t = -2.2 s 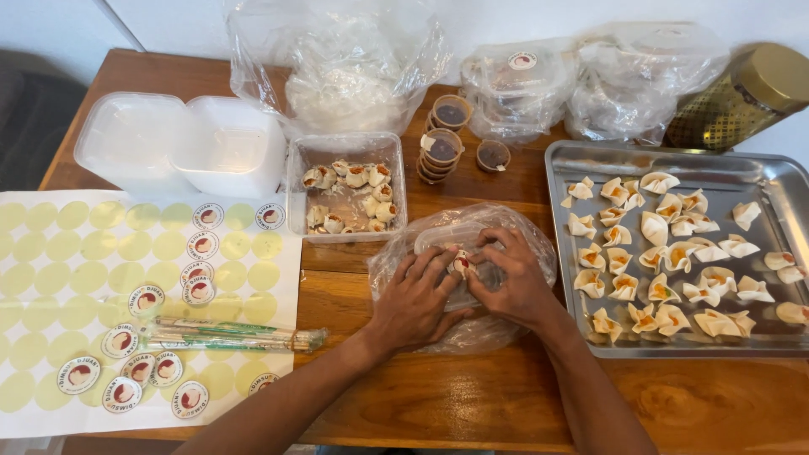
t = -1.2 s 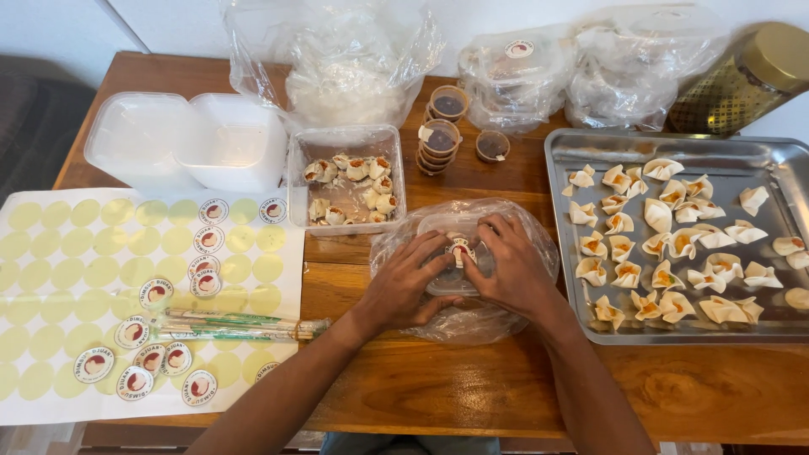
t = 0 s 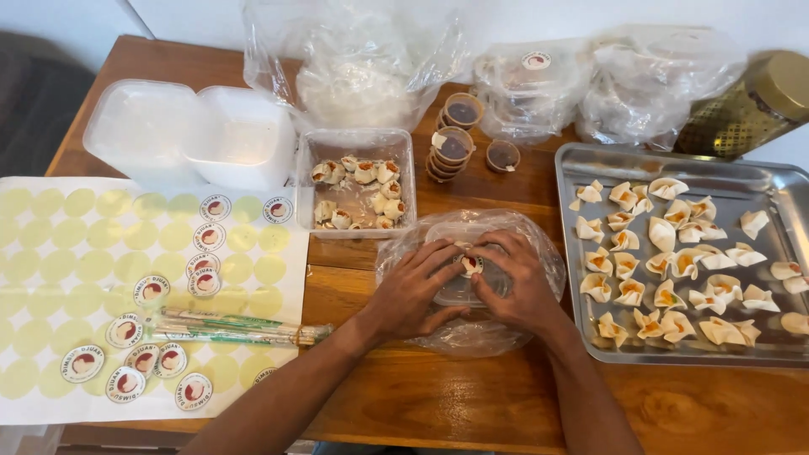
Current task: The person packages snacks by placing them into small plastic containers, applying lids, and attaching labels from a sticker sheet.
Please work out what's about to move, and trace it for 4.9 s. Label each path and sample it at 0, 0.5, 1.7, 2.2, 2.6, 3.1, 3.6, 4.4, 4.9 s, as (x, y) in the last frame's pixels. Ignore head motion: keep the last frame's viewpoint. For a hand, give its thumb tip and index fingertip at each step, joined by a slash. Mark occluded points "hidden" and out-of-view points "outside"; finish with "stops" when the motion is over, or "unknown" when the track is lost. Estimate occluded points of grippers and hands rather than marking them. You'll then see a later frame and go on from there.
right hand: (472, 276)/(468, 256) (476, 257)/(473, 253) (461, 247)/(470, 223) (471, 245)/(471, 223) (485, 259)/(476, 228) (484, 269)/(477, 252) (479, 272)/(475, 250) (483, 261)/(481, 250) (476, 245)/(476, 234)

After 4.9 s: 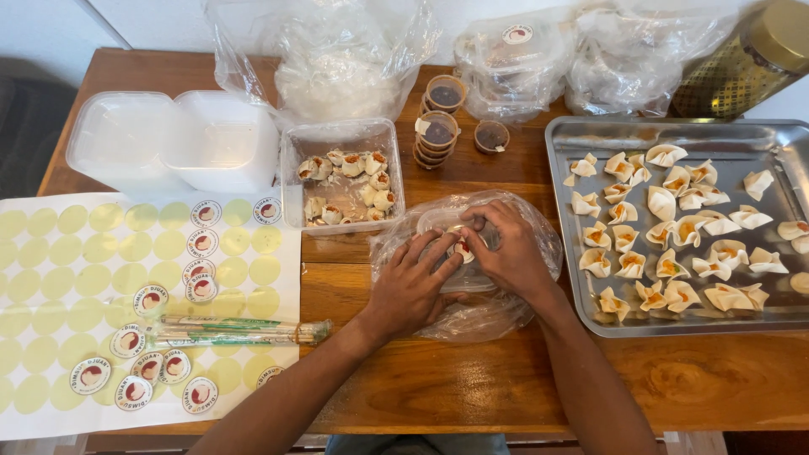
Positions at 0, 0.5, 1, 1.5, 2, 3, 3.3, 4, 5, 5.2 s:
bundle of wrapped chopsticks: (238, 332) (238, 332) (238, 332) (238, 332) (238, 332) (238, 332) (238, 332) (238, 332) (459, 178) (484, 179)
thin rubber band: (297, 332) (297, 332) (297, 332) (297, 332) (297, 332) (297, 332) (297, 332) (297, 332) (430, 171) (470, 121)
left hand: (469, 295)/(460, 258) (469, 293)/(457, 258) (468, 293)/(455, 258) (471, 293)/(459, 260) (471, 295)/(459, 259) (467, 294)/(455, 259) (468, 298)/(455, 258) (461, 289)/(456, 246) (472, 190)/(456, 157) (496, 154)/(477, 138)
right hand: (463, 231)/(461, 219) (470, 236)/(465, 217) (474, 253)/(464, 218) (472, 251)/(466, 235) (476, 250)/(463, 248) (472, 250)/(460, 233) (472, 254)/(469, 229) (475, 263)/(476, 242) (484, 253)/(485, 215) (485, 258)/(476, 235)

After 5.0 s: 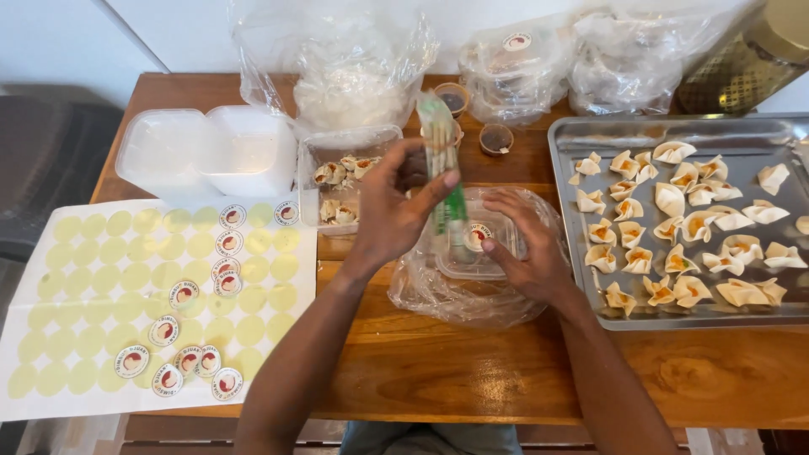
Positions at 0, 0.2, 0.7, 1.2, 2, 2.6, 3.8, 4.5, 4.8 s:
bundle of wrapped chopsticks: (442, 164) (470, 168) (451, 182) (489, 249) (483, 244) (477, 241) (427, 167) (416, 164) (434, 174)
thin rubber band: (421, 162) (454, 117) (452, 121) (546, 219) (559, 215) (547, 219) hidden hidden hidden
left hand: (463, 180)/(449, 152) (482, 147)/(468, 134) (477, 154)/(479, 181) (529, 260)/(505, 268) (507, 261)/(486, 265) (495, 256)/(471, 263) (455, 156)/(452, 183) (449, 146)/(446, 173) (464, 150)/(463, 179)
right hand: (482, 243)/(482, 207) (483, 248)/(475, 227) (503, 246)/(474, 229) (532, 229)/(523, 220) (554, 211)/(571, 184) (551, 215)/(559, 194) (472, 245)/(480, 231) (464, 276)/(458, 261) (450, 295)/(450, 275)

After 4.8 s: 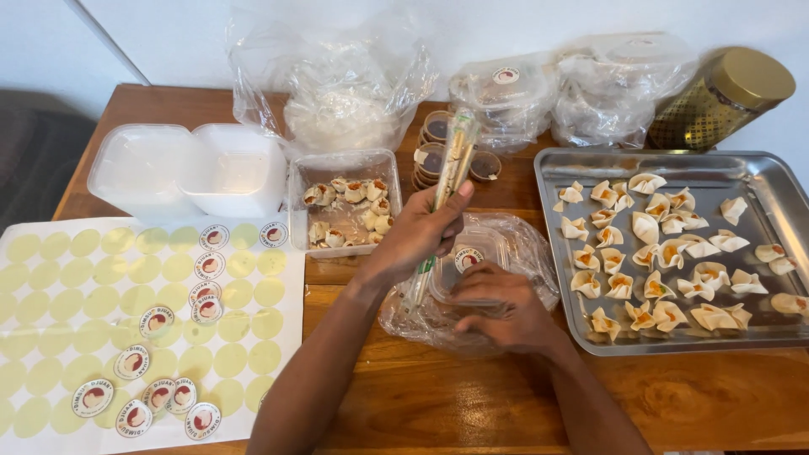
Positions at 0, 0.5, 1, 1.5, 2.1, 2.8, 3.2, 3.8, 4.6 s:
bundle of wrapped chopsticks: (441, 209) (459, 224) (457, 222) (466, 221) (426, 205) (439, 210) (454, 223) (461, 235) (479, 249)
single wrapped chopstick pair: hidden hidden (476, 212) (494, 231) (508, 253) (499, 247) stops
thin rubber band: hidden hidden hidden hidden hidden hidden hidden (532, 276) (542, 254)
left hand: (465, 182)/(462, 210) (462, 191)/(474, 215) (472, 187)/(472, 202) (497, 211)/(486, 215) (440, 172)/(447, 182) (462, 181)/(451, 223) (496, 202)/(480, 233) (487, 257)/(474, 266) (504, 254)/(480, 262)
right hand: (449, 327)/(448, 306) (467, 272)/(474, 263) (481, 262)/(480, 261) (486, 262)/(484, 267) (510, 276)/(517, 281) (447, 302)/(448, 299) (479, 270)/(479, 269) (556, 268)/(556, 293) (521, 253)/(542, 216)

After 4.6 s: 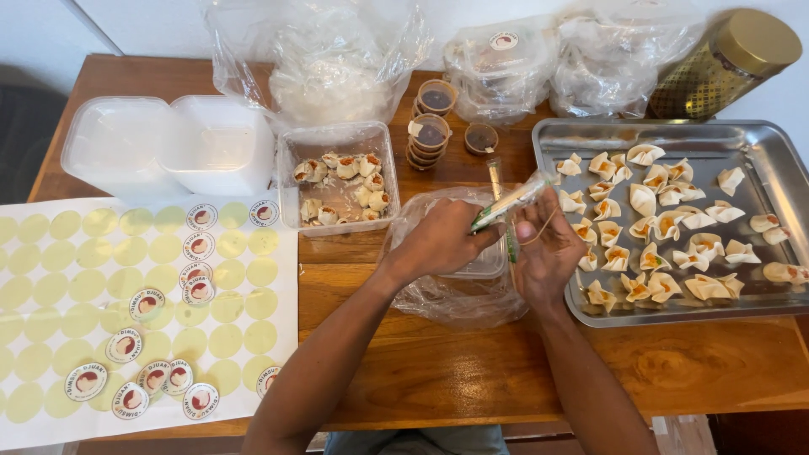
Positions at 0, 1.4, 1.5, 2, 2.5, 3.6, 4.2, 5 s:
bundle of wrapped chopsticks: (477, 225) (461, 249) (465, 250) (484, 245) (432, 168) (461, 192) (468, 224) (453, 270)
thin rubber band: (541, 229) (524, 237) (519, 245) (514, 226) (509, 204) (536, 226) (545, 246) (541, 247)
left hand: (502, 230)/(478, 238) (482, 264)/(469, 256) (490, 265)/(478, 254) (507, 269)/(478, 257) (442, 145)/(436, 204) (479, 168)/(470, 222) (511, 218)/(460, 243) (512, 287)/(474, 280)
right hand: (519, 229)/(541, 190) (490, 281)/(509, 200) (488, 281)/(505, 201) (517, 249)/(513, 254) (613, 237)/(576, 271) (590, 241)/(580, 163) (569, 260)/(535, 178) (544, 242)/(499, 197)

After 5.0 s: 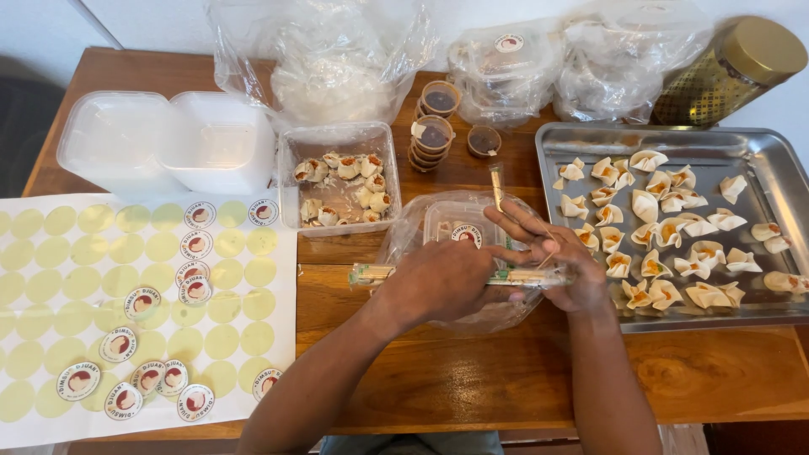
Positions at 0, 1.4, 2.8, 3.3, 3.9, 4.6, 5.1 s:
bundle of wrapped chopsticks: (458, 274) (496, 235) (459, 243) (453, 247) (460, 250) (450, 252) (391, 245)
single wrapped chopstick pair: (502, 205) (502, 205) (502, 205) (502, 205) (502, 205) (502, 205) (517, 226)
thin rubber band: (547, 253) (555, 264) (530, 232) (507, 247) hidden hidden hidden
left hand: (518, 294)/(479, 285) (545, 231)/(531, 250) (502, 260)/(497, 236) (501, 265)/(492, 238) (502, 253)/(492, 240) (493, 259)/(474, 254) (424, 234)/(401, 233)
right hand: (551, 248)/(504, 201) (564, 269)/(604, 214) (522, 222)/(514, 218) (556, 224)/(536, 212) (523, 232)/(523, 232) (515, 232)/(515, 236) (495, 224)/(498, 225)

